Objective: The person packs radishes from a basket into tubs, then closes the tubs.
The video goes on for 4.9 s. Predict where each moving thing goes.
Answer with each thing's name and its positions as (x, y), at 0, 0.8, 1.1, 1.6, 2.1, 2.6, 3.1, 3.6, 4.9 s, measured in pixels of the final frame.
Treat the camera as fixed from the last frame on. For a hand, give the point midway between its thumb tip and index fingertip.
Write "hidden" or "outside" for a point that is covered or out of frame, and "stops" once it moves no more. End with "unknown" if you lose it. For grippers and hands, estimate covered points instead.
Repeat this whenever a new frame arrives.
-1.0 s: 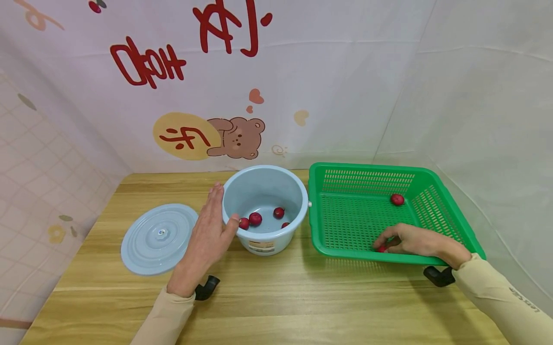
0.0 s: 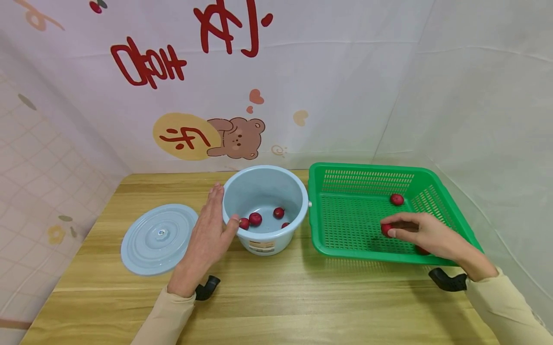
small red radish with thin root: (387, 229) (378, 217) (367, 211) (342, 201) (313, 193) (285, 197) (277, 203) (272, 230) (272, 230)
right hand: (388, 229) (381, 217) (370, 213) (345, 204) (313, 194) (285, 200) (274, 207) (272, 211) (362, 181)

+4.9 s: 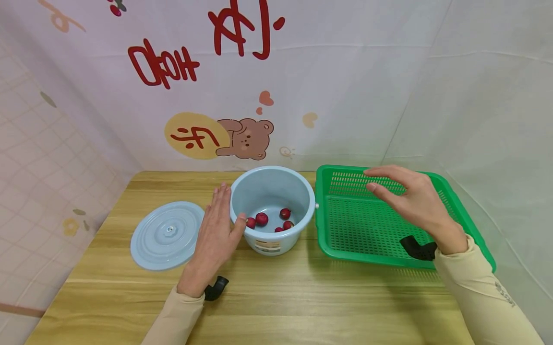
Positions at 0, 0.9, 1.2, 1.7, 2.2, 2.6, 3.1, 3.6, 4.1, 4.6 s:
round red radish: (403, 204) (403, 204) (403, 204) (403, 204) (403, 205) (401, 205) (399, 205) (390, 207) stops
right hand: (369, 184) (397, 176) (400, 181) (399, 188) (401, 197) (400, 199) (399, 203) (395, 207) stops

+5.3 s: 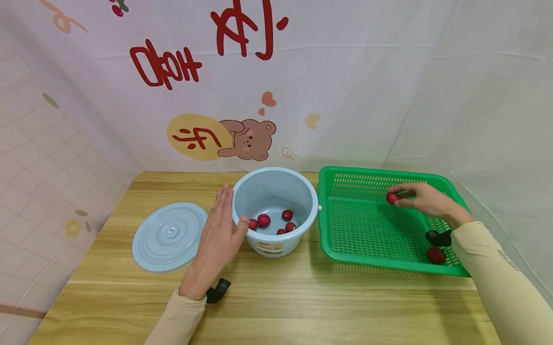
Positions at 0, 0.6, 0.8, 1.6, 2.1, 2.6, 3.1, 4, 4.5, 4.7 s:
round red radish: (392, 197) (400, 187) (402, 184) (394, 181) (387, 181) (373, 184) (356, 188) (305, 203) (292, 208) (289, 218)
right hand: (393, 199) (403, 187) (405, 184) (398, 182) (391, 182) (378, 186) (359, 190) (306, 206) (291, 213) (290, 215)

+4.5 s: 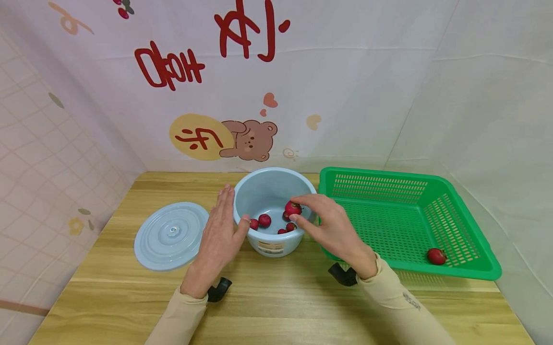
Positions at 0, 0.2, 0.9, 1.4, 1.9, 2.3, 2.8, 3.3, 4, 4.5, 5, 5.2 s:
large red radish: (436, 256) (436, 256) (436, 256) (436, 256) (436, 256) (436, 256) (436, 256) (436, 256) (435, 258) (422, 256) (416, 251) (416, 252)
right hand: (292, 212) (291, 214) (345, 215) (399, 219) (418, 228) (421, 232) (421, 241) (420, 245) (419, 247) (416, 246) (414, 252) (415, 254)

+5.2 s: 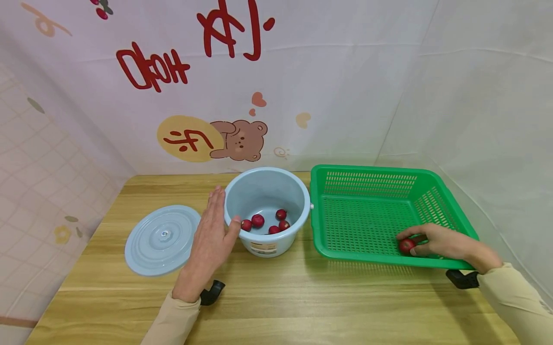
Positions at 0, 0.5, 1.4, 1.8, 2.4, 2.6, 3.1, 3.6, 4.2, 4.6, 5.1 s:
large red radish: (406, 246) (407, 237) (410, 223) (399, 219) (371, 209) (359, 207) (330, 199) (302, 196) (281, 203) (279, 210) hidden
right hand: (406, 248) (407, 236) (414, 222) (405, 219) (375, 210) (364, 207) (335, 199) (307, 198) (282, 206) stops

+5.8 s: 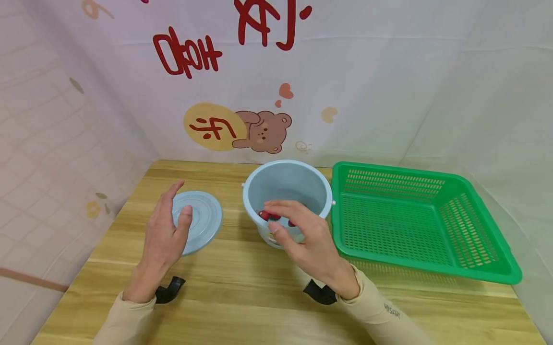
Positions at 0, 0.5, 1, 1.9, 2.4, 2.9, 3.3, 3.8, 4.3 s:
light blue round lid: (191, 221) (191, 221) (191, 221) (191, 221) (183, 222) (181, 224) (172, 222) (163, 216) (172, 213)
left hand: (185, 193) (149, 199) (143, 204) (148, 213) (155, 215) (149, 215) (134, 214) (126, 207) (130, 200)
right hand: (267, 221) (222, 242) (207, 238) (215, 221) (210, 221) (216, 217) (207, 215) (200, 214) (210, 213)

